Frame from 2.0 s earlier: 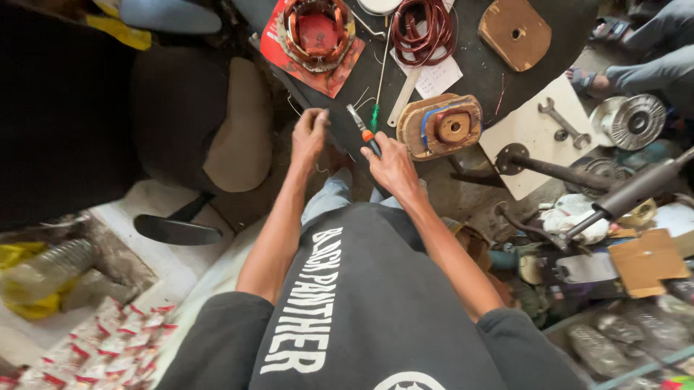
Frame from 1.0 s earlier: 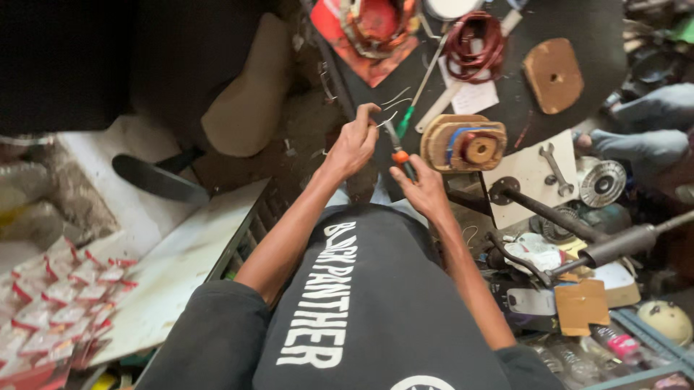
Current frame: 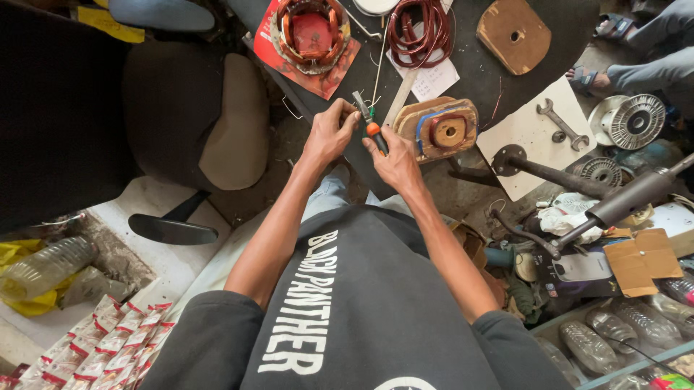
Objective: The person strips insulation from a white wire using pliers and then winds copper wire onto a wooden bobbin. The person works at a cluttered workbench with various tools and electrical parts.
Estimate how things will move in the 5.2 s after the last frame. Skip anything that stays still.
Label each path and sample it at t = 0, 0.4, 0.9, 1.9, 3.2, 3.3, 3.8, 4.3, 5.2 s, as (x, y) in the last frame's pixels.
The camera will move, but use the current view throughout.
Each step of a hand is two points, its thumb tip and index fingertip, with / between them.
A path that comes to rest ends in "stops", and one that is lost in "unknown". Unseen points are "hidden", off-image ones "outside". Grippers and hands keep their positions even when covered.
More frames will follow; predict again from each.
orange and black pliers: (373, 128) (372, 125) (371, 125) (367, 130) (376, 135) (375, 135) (375, 151) (360, 148) (354, 130)
long thin white wire: (357, 112) (354, 112) (354, 111) (342, 106) (328, 116) (323, 119) (323, 121) (335, 124) (338, 114)
left hand: (357, 115)/(352, 115) (351, 113)/(350, 113) (351, 113)/(352, 111) (342, 106)/(342, 107) (327, 120)/(330, 117) (324, 123)/(328, 119) (321, 127)/(324, 110) (332, 126)/(335, 106) (337, 117)/(336, 116)
right hand: (364, 141)/(375, 134) (364, 139)/(379, 136) (362, 138)/(379, 136) (361, 145)/(373, 143) (371, 153)/(382, 145) (369, 151)/(382, 145) (369, 166)/(385, 168) (356, 164)/(368, 158) (348, 146)/(363, 141)

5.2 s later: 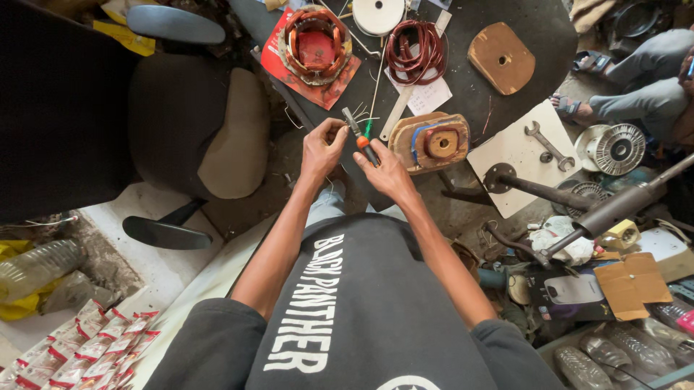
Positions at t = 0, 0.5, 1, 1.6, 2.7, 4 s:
orange and black pliers: (362, 141) (354, 136) (363, 142) (368, 145) (364, 166) (364, 136)
long thin white wire: (347, 126) (340, 126) (341, 121) (340, 124) (334, 138) (347, 123)
left hand: (346, 128)/(345, 128) (341, 126)/(339, 127) (341, 121)/(341, 123) (340, 121)/(338, 121) (331, 139)/(336, 124) (347, 123)/(345, 122)
right hand: (356, 156)/(370, 153) (351, 149)/(360, 143) (357, 154)/(373, 154) (364, 157)/(371, 152) (361, 181)/(377, 178) (358, 148)/(371, 144)

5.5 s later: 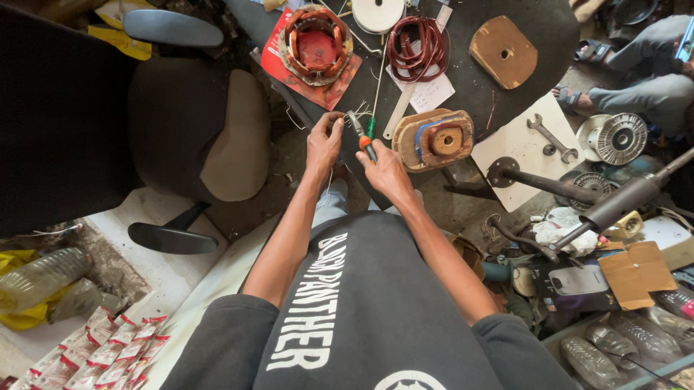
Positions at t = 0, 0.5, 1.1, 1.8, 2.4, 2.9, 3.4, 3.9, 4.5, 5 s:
orange and black pliers: (364, 142) (367, 141) (361, 162) (358, 153) (360, 144) (355, 142) (357, 146) (363, 144) (361, 149) (374, 158)
long thin white wire: (340, 121) (329, 127) (329, 133) (341, 138) (344, 130) (341, 130) (340, 129) (338, 123) (321, 134) (319, 147)
left hand: (341, 119)/(342, 117) (328, 130)/(331, 126) (327, 137)/(328, 121) (340, 139)/(330, 110) (343, 132)/(341, 133) (340, 131)/(340, 135) (338, 130)/(340, 135) (337, 124)/(339, 128) (322, 137)/(322, 139) (315, 152)/(317, 147)
right hand: (359, 153)/(374, 153) (362, 156)/(375, 152) (359, 177)/(372, 172) (353, 168)/(369, 163) (355, 159)/(368, 151) (353, 156)/(364, 148) (354, 159)/(367, 153) (362, 160)/(366, 146) (358, 165)/(371, 160) (370, 174)/(382, 173)

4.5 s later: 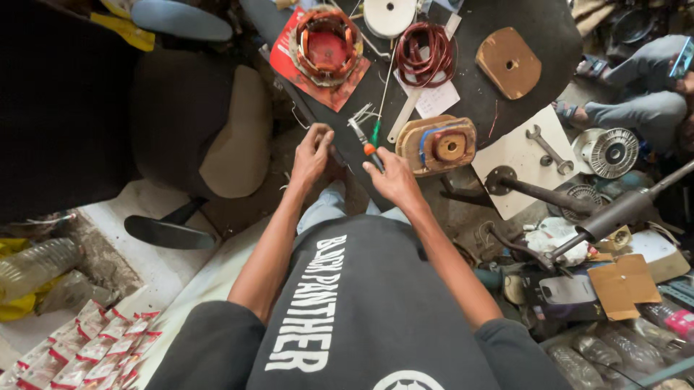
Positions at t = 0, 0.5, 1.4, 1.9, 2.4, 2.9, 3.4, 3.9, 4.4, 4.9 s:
orange and black pliers: (369, 149) (381, 159) (372, 162) (367, 159) (368, 160) (370, 159) (366, 154) (367, 156) (374, 151) (370, 168)
long thin white wire: (330, 132) (328, 145) (348, 144) (352, 141) (352, 143) (356, 144) (345, 131) (342, 123) (330, 130) (331, 139)
left hand: (331, 136)/(331, 137) (324, 150)/(325, 145) (346, 145)/(340, 140) (350, 144)/(346, 142) (350, 145)/(348, 146) (353, 145)/(351, 147) (343, 133)/(344, 135) (341, 124)/(341, 126) (329, 133)/(328, 132) (329, 144)/(336, 134)
right hand: (365, 165)/(378, 161) (376, 175)/(388, 175) (366, 175)/(374, 171) (361, 174)/(375, 172) (361, 173)/(376, 170) (363, 170)/(374, 167) (360, 167)/(373, 165) (366, 164)/(362, 164) (367, 165)/(379, 161) (369, 183)/(382, 183)

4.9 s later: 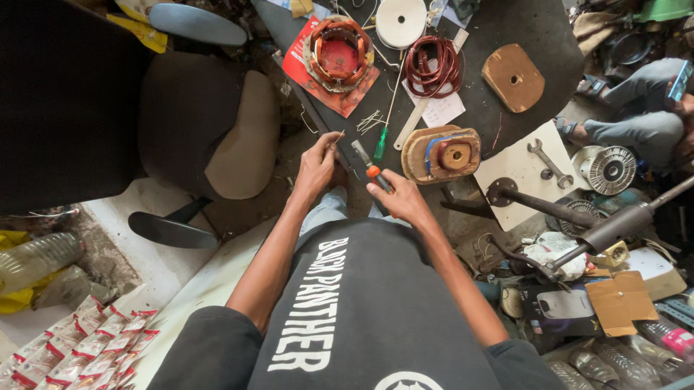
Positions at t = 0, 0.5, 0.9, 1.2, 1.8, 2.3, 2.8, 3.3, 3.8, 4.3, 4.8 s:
orange and black pliers: (373, 171) (368, 169) (374, 164) (371, 163) (371, 157) (369, 148) (371, 146) (386, 128) (396, 149) (382, 165) (376, 160)
long thin white wire: (335, 142) (349, 151) (351, 145) (354, 144) (357, 140) (352, 132) (344, 128) (347, 132) (345, 136) (355, 126) (364, 123)
left hand: (332, 147)/(340, 137) (345, 152)/(345, 125) (350, 147)/(346, 144) (351, 145)/(350, 142) (355, 141)/(353, 142) (353, 133)/(351, 134) (343, 129)/(348, 126) (345, 132)/(349, 128) (340, 122)/(353, 123) (350, 116)/(355, 113) (357, 117)/(364, 114)
right hand: (371, 186)/(385, 187) (364, 183)/(379, 182) (369, 177)/(378, 174) (367, 175)/(381, 175) (366, 168)/(378, 167) (362, 161)/(374, 159) (365, 152)/(365, 150) (383, 123)/(378, 125) (393, 152)/(389, 147) (379, 174)/(375, 168) (375, 163)/(364, 162)

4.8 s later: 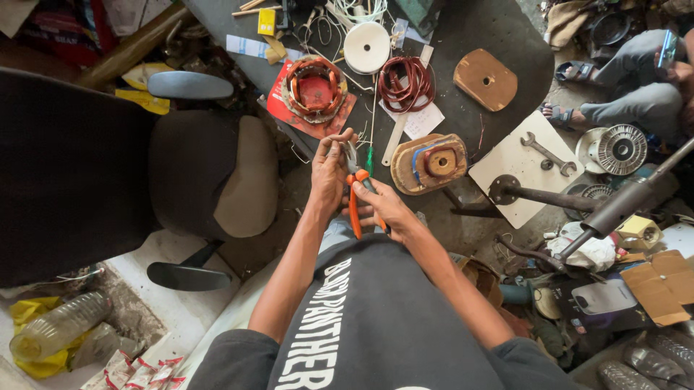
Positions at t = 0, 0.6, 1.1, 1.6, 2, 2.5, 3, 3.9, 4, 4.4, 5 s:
orange and black pliers: (359, 182) (359, 182) (352, 187) (370, 176) (375, 180) (375, 167) (376, 167) (366, 158) (374, 147) (406, 137) (411, 184)
left hand: (335, 144)/(341, 141) (335, 143)/(342, 139) (328, 144)/(334, 142) (343, 142)/(349, 138) (340, 144)/(344, 149) (345, 146)/(349, 149) (358, 150)/(360, 148) (346, 147)/(351, 150) (345, 144)/(349, 147) (354, 153)/(349, 153) (308, 216)/(300, 213)
right hand: (358, 185)/(349, 185) (354, 186)/(348, 187) (351, 191)/(344, 191) (365, 192)/(376, 185) (368, 191)/(378, 189) (369, 179)/(374, 180) (369, 178)/(373, 180) (358, 166)/(368, 166) (364, 154)/(371, 157) (401, 145)/(400, 146) (405, 194)/(403, 187)

